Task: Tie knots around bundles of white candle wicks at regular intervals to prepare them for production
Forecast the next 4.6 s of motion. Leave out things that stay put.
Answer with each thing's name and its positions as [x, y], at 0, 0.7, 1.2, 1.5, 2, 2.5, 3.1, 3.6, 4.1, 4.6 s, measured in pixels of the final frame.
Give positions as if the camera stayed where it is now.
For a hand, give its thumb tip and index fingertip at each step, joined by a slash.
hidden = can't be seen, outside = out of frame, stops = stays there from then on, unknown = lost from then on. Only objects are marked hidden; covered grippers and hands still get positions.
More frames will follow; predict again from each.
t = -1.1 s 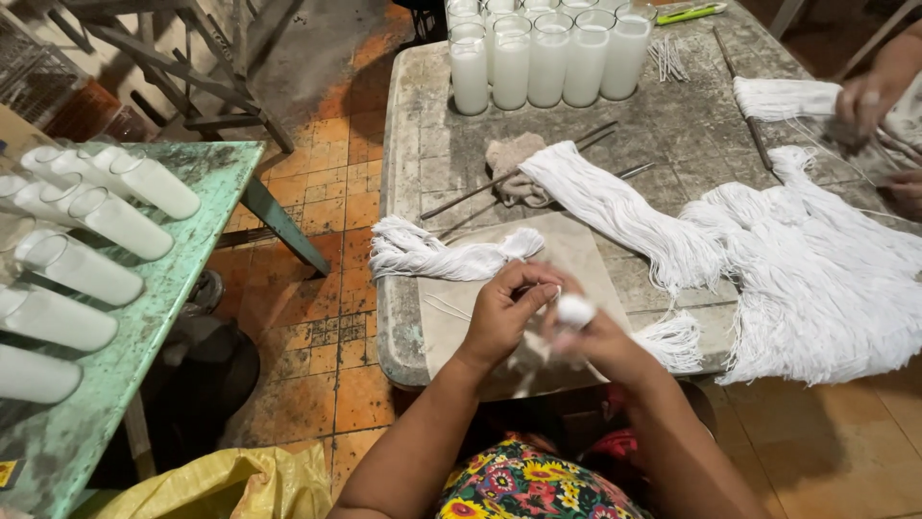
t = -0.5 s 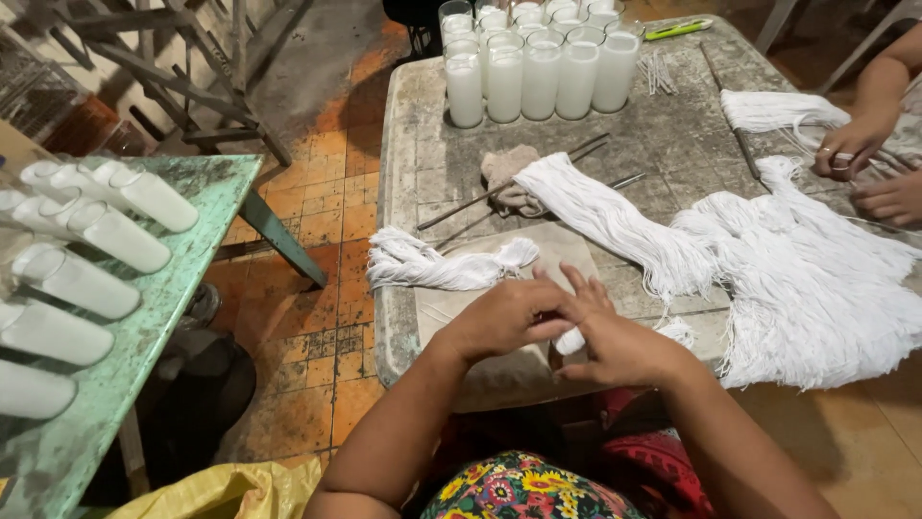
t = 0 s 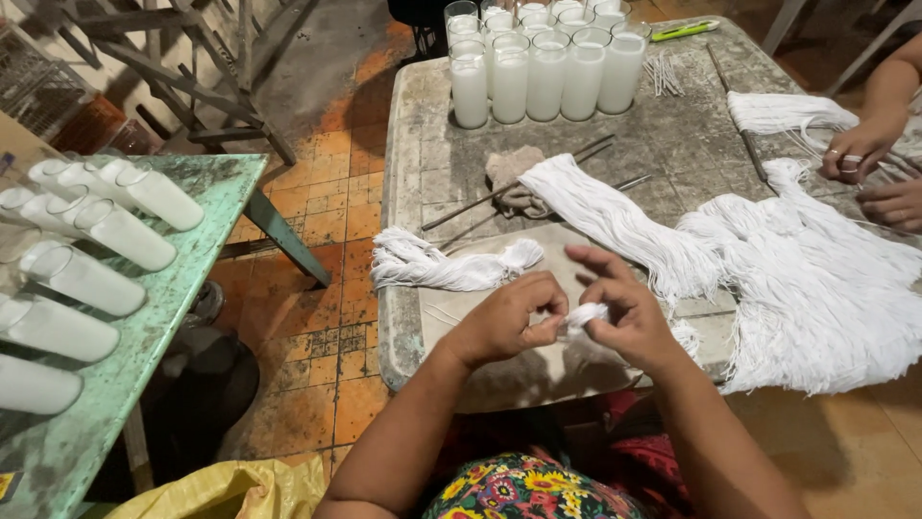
small looped bundle of white wicks: [586, 316] [644, 295] [698, 287] [713, 281] [715, 271] [661, 297] [667, 305] hidden hidden hidden
long thin metal rod: [516, 183] [522, 181] [600, 182] [639, 243] [636, 248] [648, 244] [679, 261] [738, 199] [601, 76] [530, 159]
long thick hank of white wicks: [619, 225] [619, 225] [667, 241] [670, 277] [653, 276] [631, 283] [644, 293] [672, 266] [637, 219] [609, 223]
left hand: [565, 318]/[559, 313] [501, 202]/[497, 194] [516, 233]/[527, 217] [500, 285]/[513, 271] [497, 288]/[510, 275] [521, 298]/[533, 284] [542, 294]/[544, 287] [652, 212]/[637, 220] [549, 127]/[550, 128] [500, 181]/[501, 176]
right hand: [574, 324]/[577, 317] [689, 239]/[689, 241] [798, 208]/[792, 204] [808, 209]/[805, 202] [765, 222]/[777, 201] [639, 252]/[667, 225] [725, 222]/[677, 198] [663, 244]/[662, 124] [674, 334]/[603, 260] [709, 270]/[709, 234]

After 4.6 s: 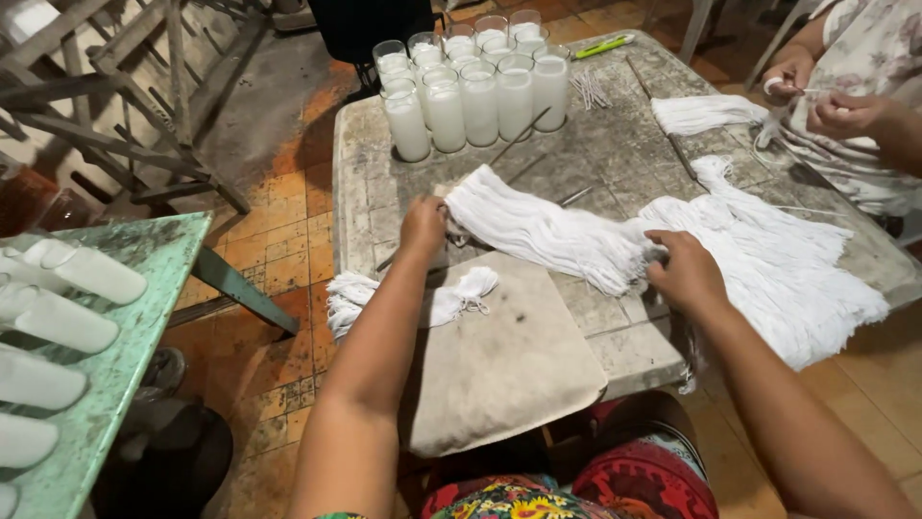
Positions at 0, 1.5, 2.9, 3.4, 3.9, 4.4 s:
long thin metal rod: [470, 183] [453, 196] stops
loose white wick strands: hidden hidden hidden [509, 318] [508, 342] [510, 339]
left hand: [443, 208]/[445, 202] [456, 301]/[461, 273] [510, 310]/[507, 279] [426, 338]/[433, 349] [401, 346]/[400, 343] [389, 345]/[390, 347]
right hand: [649, 267]/[644, 233] [485, 296]/[483, 292] [599, 334]/[592, 326] [596, 311]/[595, 313] [610, 308]/[611, 311] [623, 303]/[621, 298]

